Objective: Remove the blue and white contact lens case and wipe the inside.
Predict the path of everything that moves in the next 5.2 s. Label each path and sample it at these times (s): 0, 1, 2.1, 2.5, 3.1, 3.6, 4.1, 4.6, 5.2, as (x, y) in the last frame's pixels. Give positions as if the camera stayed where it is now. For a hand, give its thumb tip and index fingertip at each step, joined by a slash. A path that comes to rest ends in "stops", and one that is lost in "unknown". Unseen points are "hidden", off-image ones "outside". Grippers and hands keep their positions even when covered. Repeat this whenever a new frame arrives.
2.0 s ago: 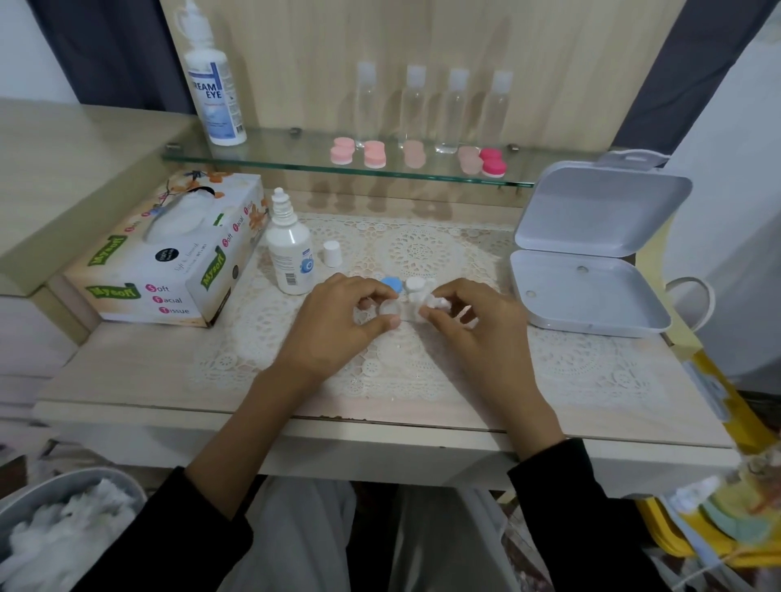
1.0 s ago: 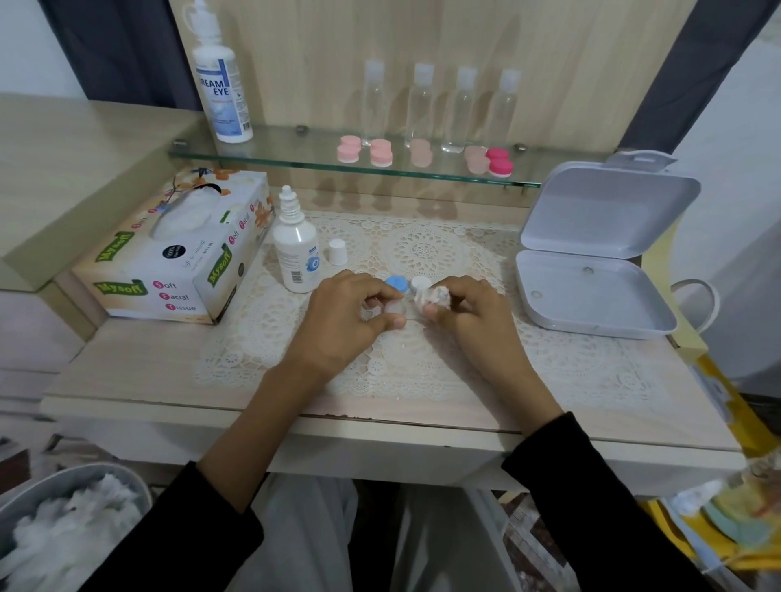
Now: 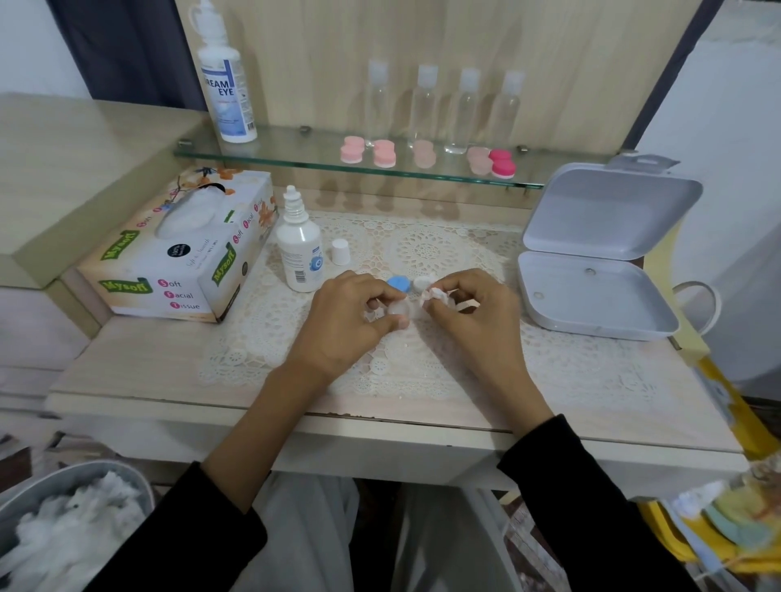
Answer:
clear contact lens case base: (410, 310) (412, 311) (391, 310) (387, 313) (390, 313) (384, 313) (392, 313) stops
crumpled white tissue: (436, 298) (443, 285) (427, 298) (410, 308) (435, 311) (404, 304) (433, 308) (395, 308) (428, 304)
right hand: (429, 297)/(426, 294) (435, 287)/(435, 281) (419, 302)/(414, 290) (418, 315)/(402, 301) (443, 320)/(436, 314) (414, 314)/(403, 306) (423, 317)/(436, 316) (407, 318)/(394, 309) (428, 311)/(423, 311)

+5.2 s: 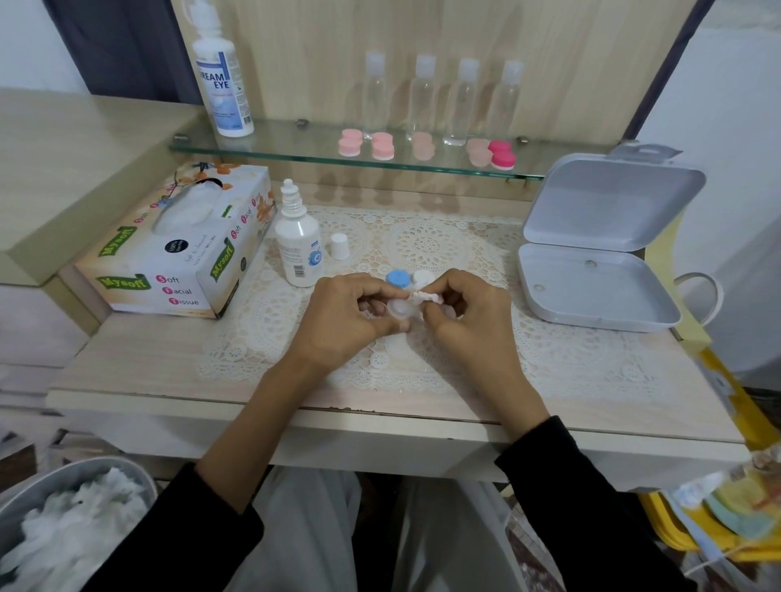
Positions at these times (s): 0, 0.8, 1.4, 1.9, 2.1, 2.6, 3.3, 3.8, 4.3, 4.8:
crumpled white tissue: (428, 298) (453, 288) (449, 281) (379, 315) (313, 341) (64, 414) outside hidden hidden hidden
left hand: (411, 326)/(409, 291) (416, 309)/(406, 294) (397, 280)/(393, 279) (331, 281)/(343, 275) (245, 285)/(260, 276) outside/(12, 334) outside outside (110, 313)/(135, 302) (358, 301)/(367, 291)
right hand: (428, 305)/(423, 305) (449, 296)/(441, 288) (443, 286)/(444, 266) (375, 321)/(368, 302) (304, 345)/(295, 328) (65, 420)/(45, 408) outside outside (101, 414)/(73, 389) (400, 311)/(386, 286)

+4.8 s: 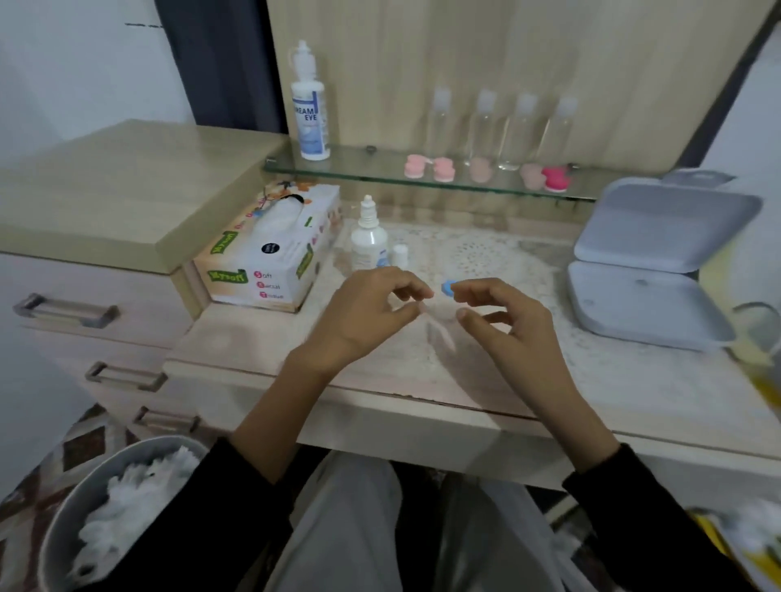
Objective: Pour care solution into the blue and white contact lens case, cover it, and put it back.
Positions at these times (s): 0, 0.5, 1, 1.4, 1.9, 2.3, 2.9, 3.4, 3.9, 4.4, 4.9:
small white solution bottle: (369, 243) (369, 243) (369, 243) (371, 249) (385, 287) (390, 290) (404, 284) (407, 282) (406, 283) (396, 282) (422, 287)
left hand: (422, 302)/(430, 294) (455, 311)/(454, 293) (382, 263)/(360, 224) (392, 263)/(373, 230) (382, 304)/(398, 258) (388, 298)/(412, 259) (393, 284)/(422, 262) (399, 284)/(425, 269) (398, 287)/(420, 270) (398, 303)/(412, 257) (409, 299)/(439, 267)
right hand: (461, 312)/(450, 289) (478, 317)/(478, 290) (470, 316)/(477, 290) (472, 313)/(477, 288) (471, 313)/(474, 295) stops

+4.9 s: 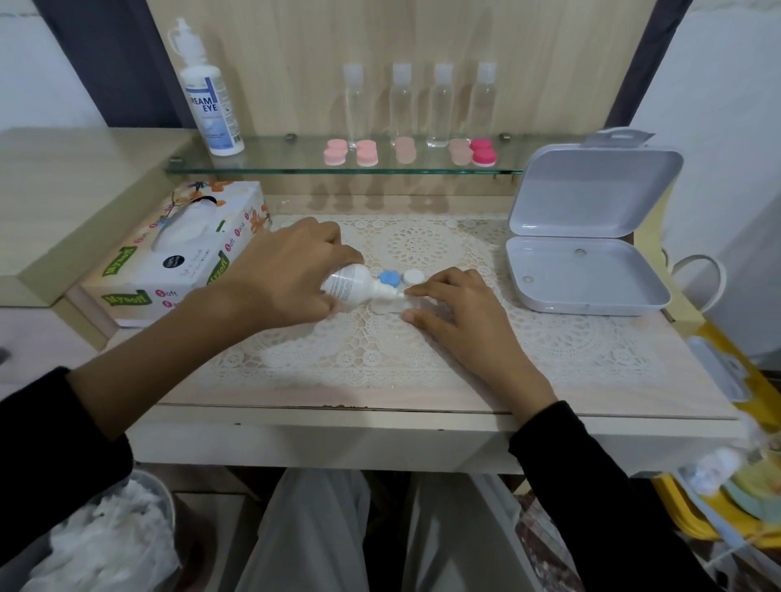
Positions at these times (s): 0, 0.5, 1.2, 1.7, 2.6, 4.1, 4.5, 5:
blue lens case cap: (389, 278) (389, 278) (389, 278) (389, 278) (389, 278) (381, 287) (379, 296) (381, 301)
small white solution bottle: (349, 284) (358, 283) (359, 283) (352, 288) (302, 255) stops
left hand: (336, 300)/(365, 260) (343, 292)/(370, 266) (348, 291)/(369, 267) (347, 300)/(364, 265) (326, 264)/(296, 230) (361, 288)/(389, 283) (383, 295)/(394, 282) (386, 302)/(395, 287)

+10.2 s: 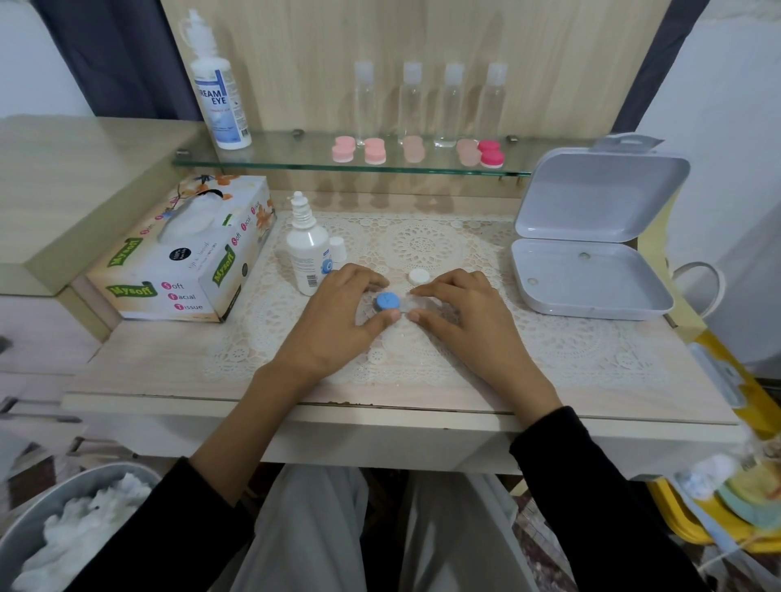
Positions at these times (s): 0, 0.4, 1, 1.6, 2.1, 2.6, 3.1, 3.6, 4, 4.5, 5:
white lens case cap: (419, 277) (419, 277) (418, 277) (427, 279) (411, 301) stops
right hand: (410, 306)/(411, 286) (410, 306)/(411, 286) (429, 282)/(422, 264) (425, 280)/(421, 272) (424, 307)/(401, 289) (398, 311)/(414, 295) (398, 309)/(413, 295) (400, 310)/(414, 297) stops

